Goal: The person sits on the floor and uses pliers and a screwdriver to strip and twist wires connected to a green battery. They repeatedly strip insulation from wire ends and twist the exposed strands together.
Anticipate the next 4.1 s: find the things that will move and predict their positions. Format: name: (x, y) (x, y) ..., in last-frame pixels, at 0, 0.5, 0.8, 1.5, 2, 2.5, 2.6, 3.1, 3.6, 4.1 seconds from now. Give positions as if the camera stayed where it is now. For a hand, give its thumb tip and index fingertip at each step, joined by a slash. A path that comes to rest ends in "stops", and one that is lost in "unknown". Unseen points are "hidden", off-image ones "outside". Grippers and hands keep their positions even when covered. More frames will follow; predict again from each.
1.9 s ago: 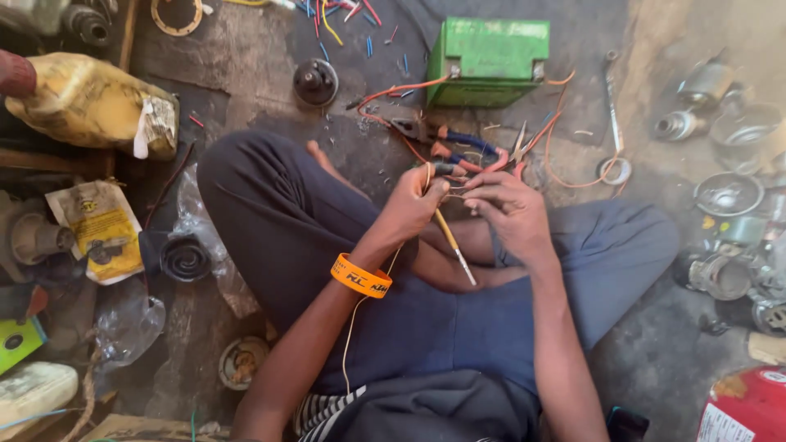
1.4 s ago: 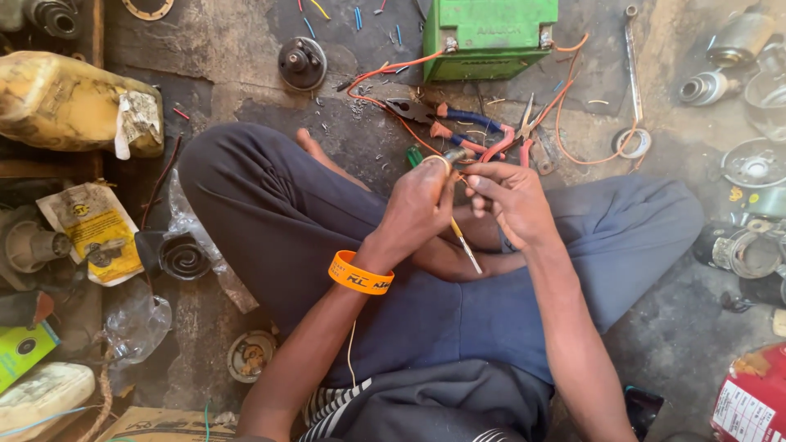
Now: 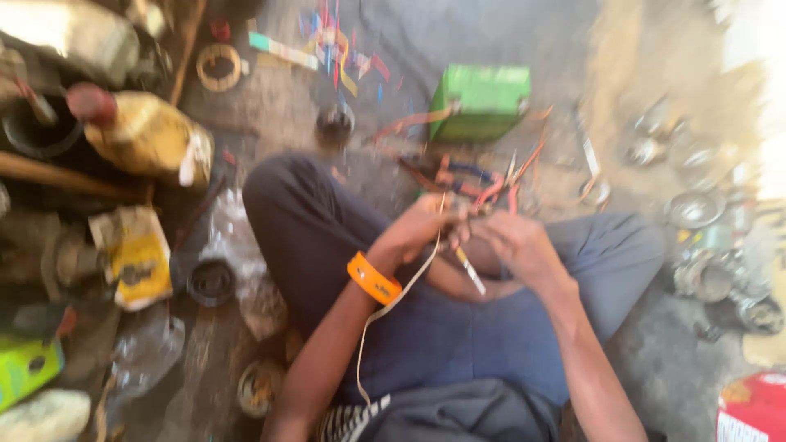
white wire: (411, 280) (411, 293) (424, 290) (409, 298) (418, 281) (428, 264) (440, 257) (440, 250) (442, 231) (533, 167)
left hand: (464, 210)/(475, 214) (492, 254)/(509, 239) (505, 255)/(500, 250) (485, 249)/(501, 246) (490, 212)/(503, 208) (478, 192)/(505, 188) (479, 189)/(504, 183) (477, 183)/(487, 185) (466, 148)/(477, 144) (435, 140)/(451, 127)
right hand: (483, 234)/(479, 224) (511, 253)/(500, 274) (534, 251)/(541, 285) (505, 265)/(501, 255) (656, 281)/(647, 309) (661, 201)/(642, 199) (561, 170)/(547, 170) (502, 155)/(490, 164) (474, 183)/(464, 188) (536, 139)/(529, 147)

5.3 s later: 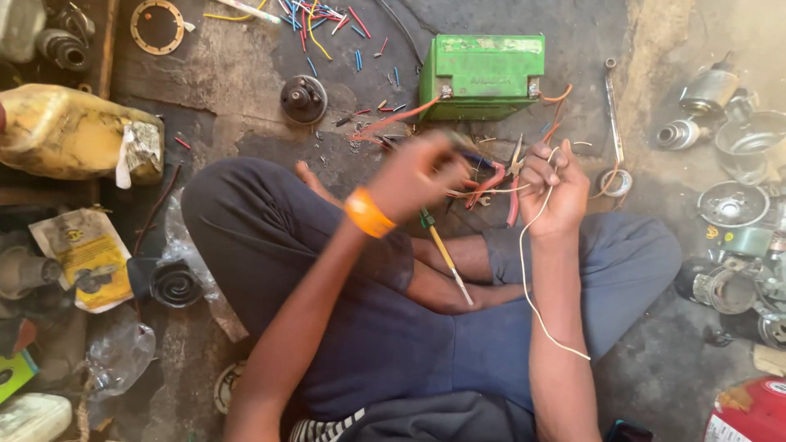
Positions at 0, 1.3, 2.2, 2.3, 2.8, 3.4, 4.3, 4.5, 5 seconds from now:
white wire: (531, 225) (402, 239) (415, 244) (411, 248) (406, 242) (452, 211) (449, 232) (451, 233) (430, 228)
pink-handled needle-nose pliers: (510, 176) (510, 176) (498, 181) (508, 177) (470, 167) (499, 161) (492, 166) (495, 167) (506, 165)
left hand: (459, 171)/(461, 158) (405, 135)/(409, 107) (414, 134)/(420, 117) (416, 134)/(419, 115) (409, 127)/(409, 107) (458, 165)/(462, 137) (457, 174)/(458, 146) (460, 172)/(462, 138) (444, 153)/(444, 124)
right hand: (571, 146)/(565, 165) (453, 195)/(464, 154) (478, 188)/(510, 180) (498, 173)/(505, 180) (469, 190)/(459, 168) (472, 169)/(472, 168) (471, 177)/(470, 183) (475, 174)/(476, 178) (511, 185)/(499, 143)

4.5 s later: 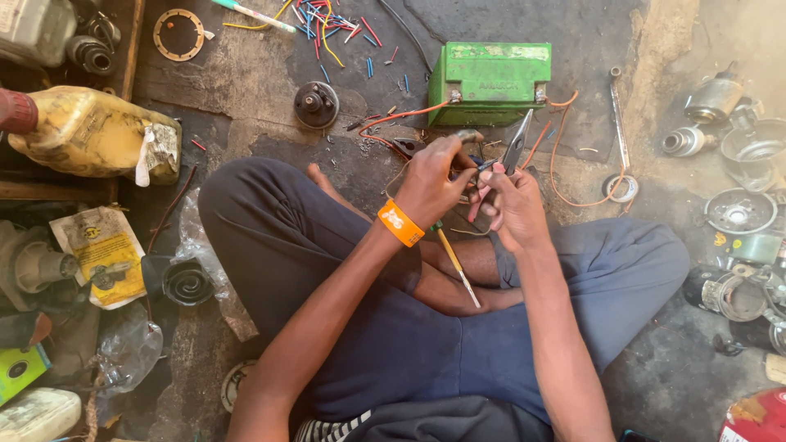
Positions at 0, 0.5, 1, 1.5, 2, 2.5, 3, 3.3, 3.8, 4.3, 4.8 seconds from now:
white wire: (461, 231) (440, 225) (437, 224) (436, 224) (436, 220) (432, 211) (467, 224) (432, 217) (462, 226) (461, 227) (461, 253)
pink-handled needle-nose pliers: (506, 166) (516, 164) (499, 174) (497, 176) (487, 176) (494, 167) (487, 163) (582, 148) (522, 157) (531, 160) (538, 165)
left hand: (471, 169)/(473, 136) (455, 151)/(456, 123) (450, 156)/(452, 127) (448, 160)/(450, 129) (444, 153)/(451, 116) (452, 144)/(462, 107) (453, 148)/(451, 139) (442, 144)/(441, 126) (471, 173)/(480, 148) (478, 180)/(486, 144) (470, 173)/(467, 129)
right hand: (486, 173)/(486, 177) (521, 184)/(511, 141) (516, 188)/(494, 158) (515, 196)/(489, 162) (485, 192)/(484, 162) (485, 177)/(491, 154) (479, 179)/(481, 156) (558, 149)/(559, 140) (494, 163)/(506, 158) (489, 170)/(512, 152) (490, 177)/(513, 164)

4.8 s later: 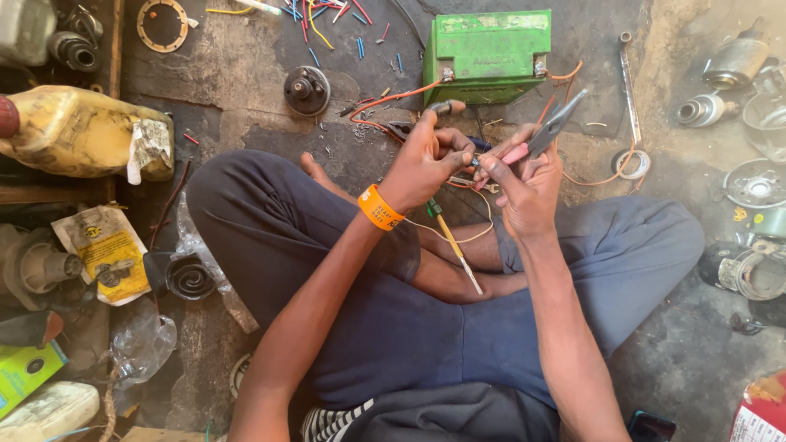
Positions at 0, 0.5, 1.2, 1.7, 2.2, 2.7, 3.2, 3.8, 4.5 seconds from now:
pink-handled needle-nose pliers: (536, 144) (544, 131) (548, 155) (550, 133) (531, 137) (533, 139) (520, 137) (543, 134) (526, 132)
left hand: (467, 156)/(461, 109) (481, 160)/(488, 108) (481, 164)/(491, 146) (472, 146)/(469, 112) (474, 165)/(478, 121) (471, 165)/(481, 139) (471, 152)/(471, 120) (463, 129)/(449, 100) (473, 148)/(467, 94)
right hand: (485, 159)/(510, 144) (496, 155)/(512, 141) (501, 174)/(526, 153) (511, 147)/(527, 132) (490, 155)/(510, 135) (492, 150)/(510, 134) (486, 148)/(501, 133) (500, 147)/(520, 134) (499, 145)/(510, 134)

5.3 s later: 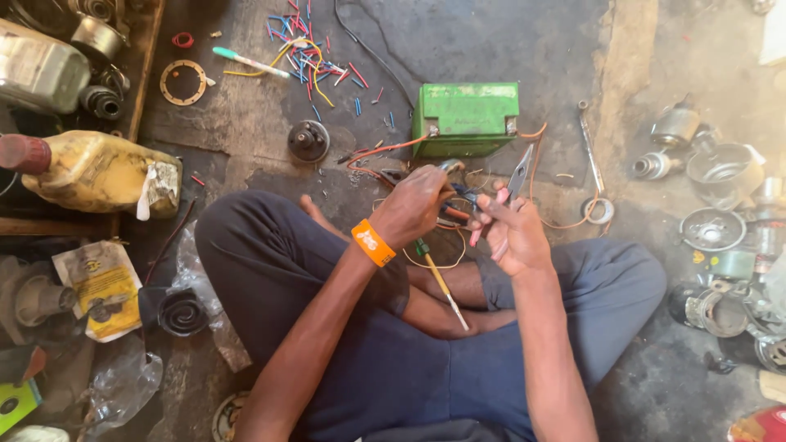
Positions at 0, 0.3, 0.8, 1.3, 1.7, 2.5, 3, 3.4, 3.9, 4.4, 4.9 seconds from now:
white wire: (448, 266) (431, 271) (448, 275) (448, 272) (449, 271) (449, 275) (461, 269) (452, 280) (454, 283) (451, 276) (402, 253)
pink-handled needle-nose pliers: (511, 194) (668, 216) (499, 205) (481, 197) (478, 205) (488, 196) (610, 183) (498, 190) (483, 199) (463, 213) (467, 206)
left hand: (443, 195)/(441, 184) (415, 170)/(409, 140) (428, 176)/(428, 136) (435, 186)/(434, 147) (444, 187)/(441, 147) (457, 188)/(466, 149) (456, 216)/(464, 178) (444, 193)/(447, 162) (443, 185)/(438, 148) (436, 177)/(424, 142) (366, 145)/(342, 115)
right hand: (495, 197)/(501, 191) (651, 204)/(655, 174) (490, 209)/(483, 191) (490, 212)/(479, 178) (474, 216)/(474, 188) (484, 202)/(489, 195) (594, 180)/(590, 183) (486, 204)/(484, 184) (481, 207)/(470, 200) (461, 228)/(448, 212) (467, 218)/(454, 208)

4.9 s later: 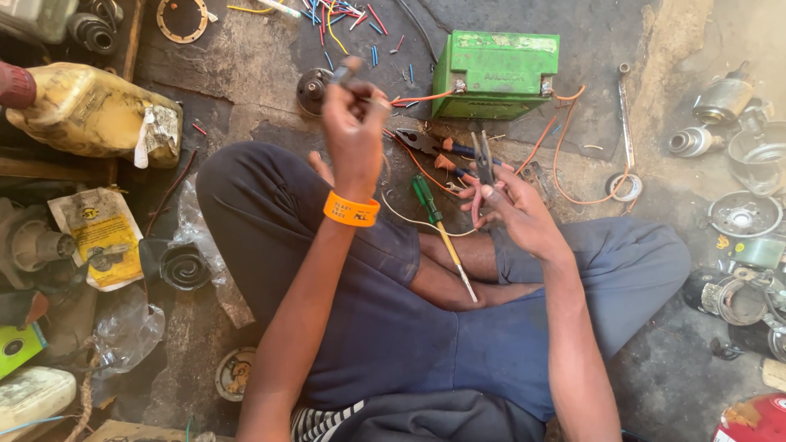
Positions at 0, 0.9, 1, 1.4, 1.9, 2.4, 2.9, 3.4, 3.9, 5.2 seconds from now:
white wire: (411, 221) (467, 249) (466, 248) (465, 249) (464, 250) (464, 253) (463, 254) (459, 251) (455, 252) (456, 257)
pink-handled needle-nose pliers: (485, 174) (483, 170) (486, 170) (485, 169) (489, 174) (516, 170) (542, 164) (543, 179) (507, 163) (483, 165)
left hand: (380, 99)/(354, 61) (465, 163)/(456, 106) (471, 169)/(463, 113) (469, 168)/(463, 114) (475, 169)/(468, 115) (475, 169)/(468, 117) (452, 132)/(448, 105) (439, 137)/(443, 100) (448, 137)/(449, 108) (465, 161)/(463, 130)
right hand: (484, 187)/(470, 175) (478, 194)/(477, 155) (479, 192)/(481, 154) (477, 193)/(472, 162) (477, 194)/(474, 166) (494, 172)/(488, 178) (517, 170)/(519, 153) (561, 165)/(539, 173) (501, 204)/(485, 162) (474, 193)/(477, 174)

